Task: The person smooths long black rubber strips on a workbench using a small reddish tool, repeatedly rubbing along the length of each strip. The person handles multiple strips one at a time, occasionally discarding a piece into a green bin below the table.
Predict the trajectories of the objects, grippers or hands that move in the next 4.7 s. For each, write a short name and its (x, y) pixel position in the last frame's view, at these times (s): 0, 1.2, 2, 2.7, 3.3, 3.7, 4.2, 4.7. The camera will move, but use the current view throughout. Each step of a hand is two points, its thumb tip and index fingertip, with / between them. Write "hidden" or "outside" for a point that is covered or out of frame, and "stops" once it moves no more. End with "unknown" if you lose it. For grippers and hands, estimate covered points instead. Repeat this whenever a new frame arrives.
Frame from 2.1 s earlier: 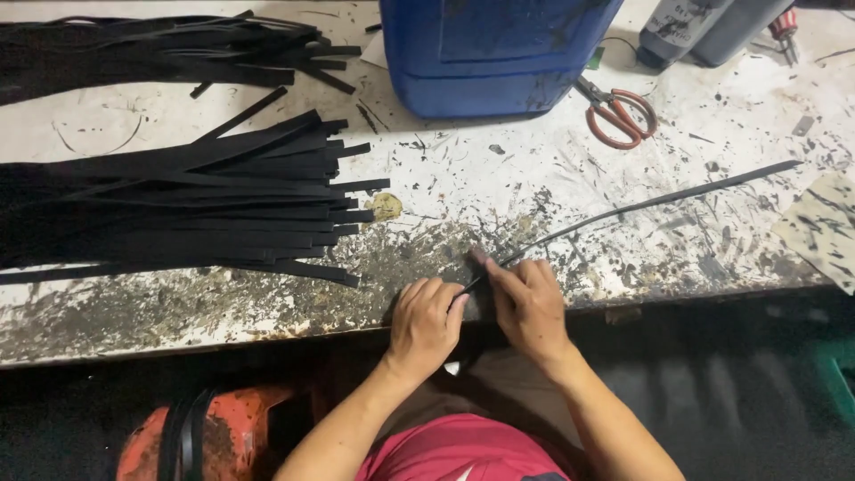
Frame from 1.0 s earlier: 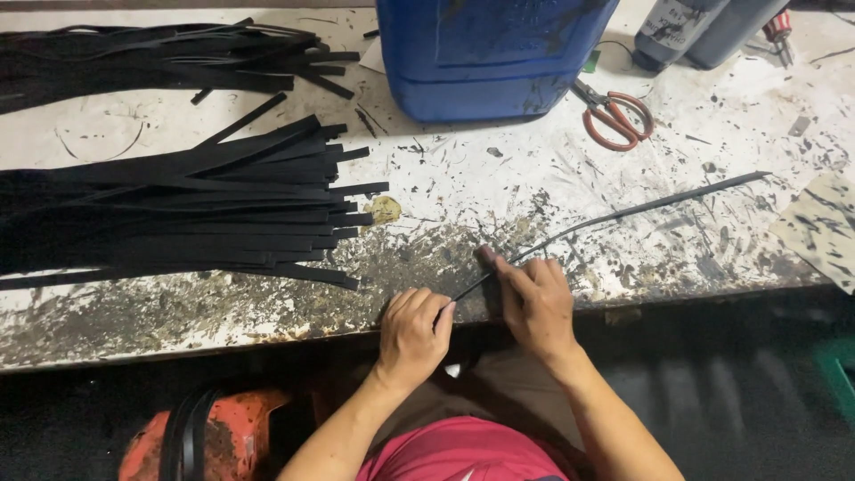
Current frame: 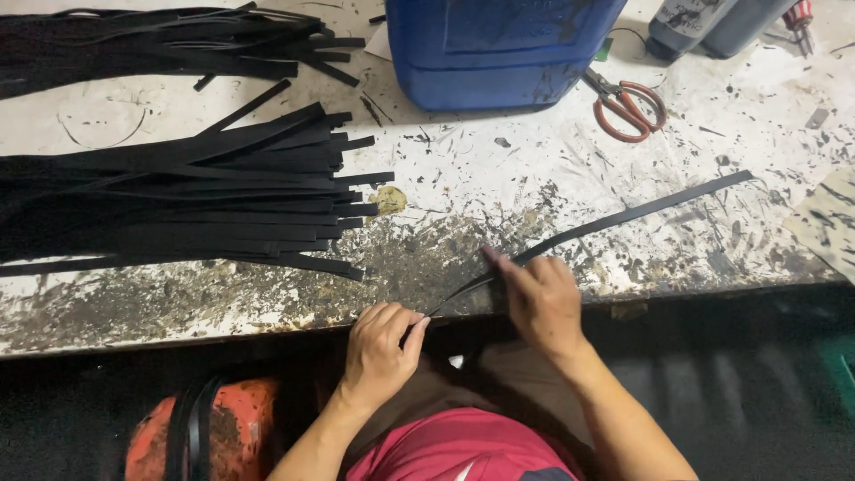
long black rubber strip: (541, 247) (542, 240) (545, 230) (557, 217) (544, 178) (552, 166) stops
small reddish rubbing tool: (493, 255) (464, 264) (466, 263) (427, 290) (441, 273) (449, 263) (447, 284) (464, 267)
left hand: (426, 319)/(419, 327) (454, 297)/(448, 300) (436, 315)/(424, 313) (434, 314)/(426, 311) (449, 310)/(443, 305) (446, 311)/(444, 298) (447, 310)/(446, 302) (431, 327)/(425, 318)
right hand: (506, 270)/(492, 248) (489, 282)/(477, 274) (489, 277)/(481, 270) (448, 313)/(436, 300) (465, 288)/(453, 281) (468, 277)/(462, 263) (470, 294)/(465, 283) (485, 276)/(485, 273)

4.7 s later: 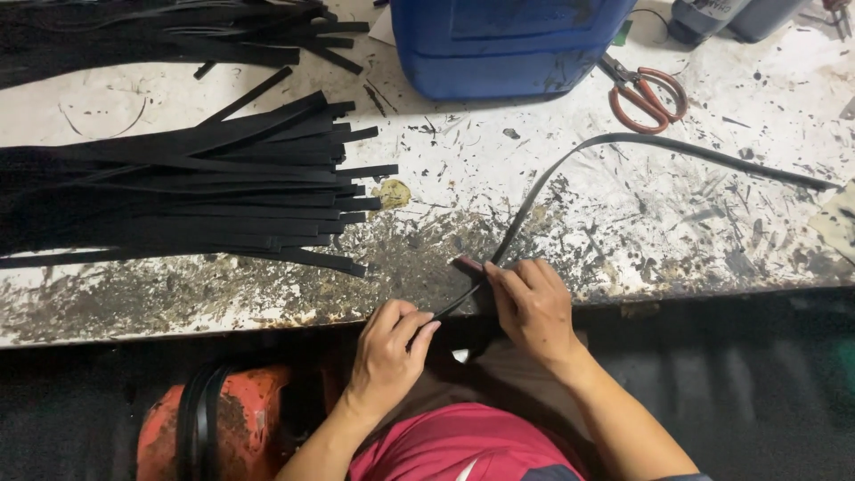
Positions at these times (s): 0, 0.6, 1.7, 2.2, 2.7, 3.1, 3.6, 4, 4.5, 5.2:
long black rubber strip: (568, 154) (547, 136) (533, 115) (516, 122) (503, 121) (503, 132) (514, 140) (517, 148) (517, 148) (506, 153)
small reddish rubbing tool: (472, 265) (462, 265) (495, 249) (503, 242) (488, 243) (507, 235) (499, 243) (404, 289) (478, 259) (481, 257)
left hand: (436, 325)/(430, 316) (439, 323)/(429, 319) (415, 334)/(399, 332) (392, 323)/(390, 317) (460, 287)/(455, 279) (373, 316)/(365, 309) (417, 297)/(410, 290) (415, 306)/(409, 308) (414, 319)/(404, 326) (423, 305)/(411, 285)
right hand: (493, 274)/(493, 272) (481, 273)/(482, 275) (514, 258)/(520, 266) (522, 256)/(522, 255) (503, 258)/(501, 251) (525, 251)/(521, 245) (520, 259)/(510, 247) (426, 303)/(418, 295) (500, 277)/(493, 267) (495, 272)/(491, 268)

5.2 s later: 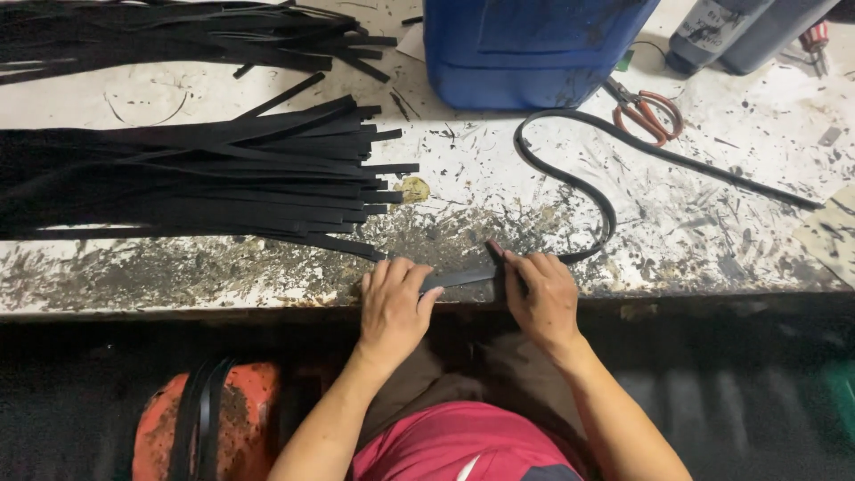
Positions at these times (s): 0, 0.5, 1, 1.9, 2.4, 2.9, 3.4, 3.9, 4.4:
long black rubber strip: (525, 154) (522, 151) (516, 144) (517, 140) (508, 142) (525, 137) (539, 134) (556, 164) (561, 167)
small reddish rubbing tool: (497, 249) (497, 252) (489, 259) (465, 267) (495, 251) (476, 255) (462, 265) (486, 235) (468, 241)
left hand: (440, 292)/(429, 273) (433, 292)/(425, 295) (417, 296)/(410, 299) (458, 287)/(457, 282) (423, 300)/(420, 294) (450, 304)/(445, 306) (473, 283)/(469, 280) (437, 314)/(434, 313) (459, 293)/(453, 283)
right hand: (510, 263)/(507, 259) (511, 266)/(509, 262) (502, 275)/(502, 275) (480, 281)/(477, 275) (514, 266)/(510, 260) (492, 263)/(488, 261) (478, 274)/(476, 272) (502, 245)/(497, 237) (485, 251)/(483, 242)

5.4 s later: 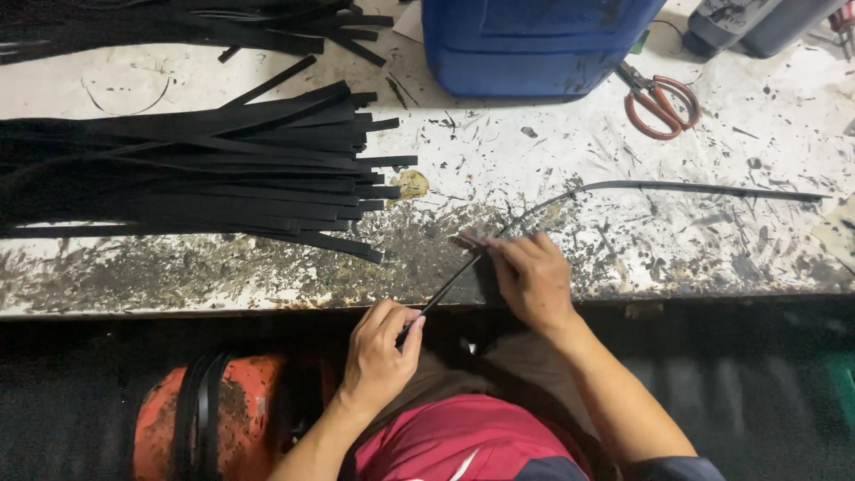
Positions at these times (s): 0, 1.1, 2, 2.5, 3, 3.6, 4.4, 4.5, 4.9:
long black rubber strip: (554, 199) (556, 222) (544, 232) (550, 230) (555, 237) (533, 227) (507, 240) stops
small reddish rubbing tool: (472, 240) (459, 255) (476, 251) (500, 232) (487, 240) (462, 252) (426, 284) (415, 292) (437, 277)
left hand: (420, 319)/(417, 320) (430, 317)/(426, 318) (441, 301)/(437, 301) (434, 303)/(432, 304) (444, 302)/(440, 305) (468, 278)/(466, 276) (424, 319)/(423, 322) (426, 315)/(429, 322) (432, 315)/(428, 321)
right hand: (490, 249)/(486, 240) (479, 267)/(461, 249) (498, 261)/(494, 256) (517, 244)/(513, 241) (507, 255)/(502, 245) (479, 267)/(475, 262) (445, 294)/(444, 288) (435, 306)/(434, 295) (457, 288)/(455, 282)

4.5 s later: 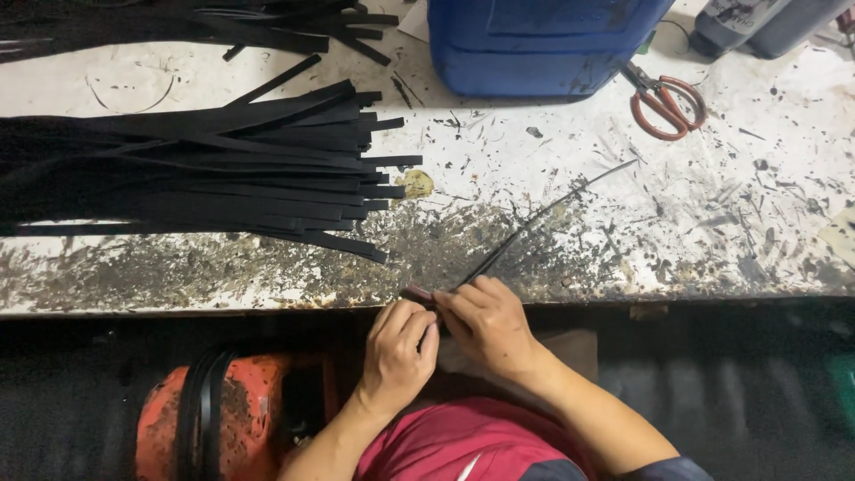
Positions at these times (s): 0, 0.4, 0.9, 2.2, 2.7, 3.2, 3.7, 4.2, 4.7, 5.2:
long black rubber strip: (510, 239) (514, 234) (523, 233) (523, 244) (526, 236) (532, 238) (526, 245) (508, 259) (505, 256) (512, 246)
small reddish rubbing tool: (419, 293) (442, 277) (480, 244) (472, 259) (467, 261) (491, 242) (469, 261) (510, 229) (514, 227) (480, 251)
left hand: (431, 316)/(434, 323) (436, 315)/(433, 321) (453, 298)/(450, 297) (452, 309)/(450, 310) (472, 288)/(468, 286) (459, 305)/(452, 310) (456, 305)/(448, 310) (454, 310)/(445, 317) stops
right hand: (440, 307)/(439, 295) (462, 289)/(459, 282) (499, 262)/(494, 257) (492, 270)/(492, 271) (482, 273)/(480, 270) (513, 256)/(510, 250) (489, 273)/(486, 263) (527, 247)/(526, 238) (531, 247)/(530, 237) (501, 264)/(500, 254)

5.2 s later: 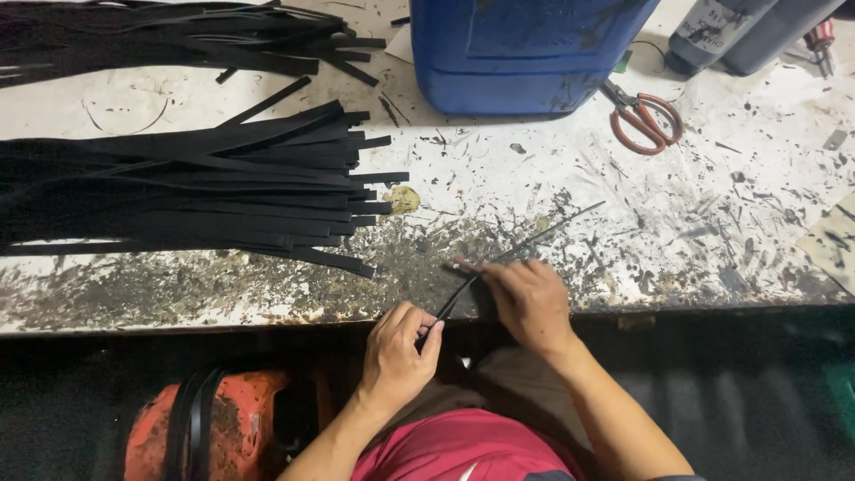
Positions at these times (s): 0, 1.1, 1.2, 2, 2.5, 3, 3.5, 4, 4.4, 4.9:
long black rubber strip: (497, 259) (498, 256) (498, 255) (494, 252) (497, 251) (501, 253) (470, 246) (471, 253) stops
small reddish rubbing tool: (466, 265) (527, 214) (526, 212) (519, 216) (547, 195) (576, 179) hidden hidden hidden hidden
left hand: (438, 324)/(429, 331) (437, 324)/(428, 331) (438, 325)/(429, 332) (436, 326)/(426, 332) (435, 326)/(426, 331) (435, 327)/(425, 331) (414, 339)/(409, 338) (439, 327)/(435, 319) (439, 331)/(434, 325) (436, 341)/(432, 334)
right hand: (487, 277)/(486, 267) (542, 225)/(542, 225) (543, 221)/(540, 225) (532, 234)/(529, 229) (564, 197)/(566, 214) (588, 184)/(590, 192) (585, 221)/(583, 221) (532, 258)/(536, 262) (486, 388)/(505, 395) (463, 336)/(461, 323)

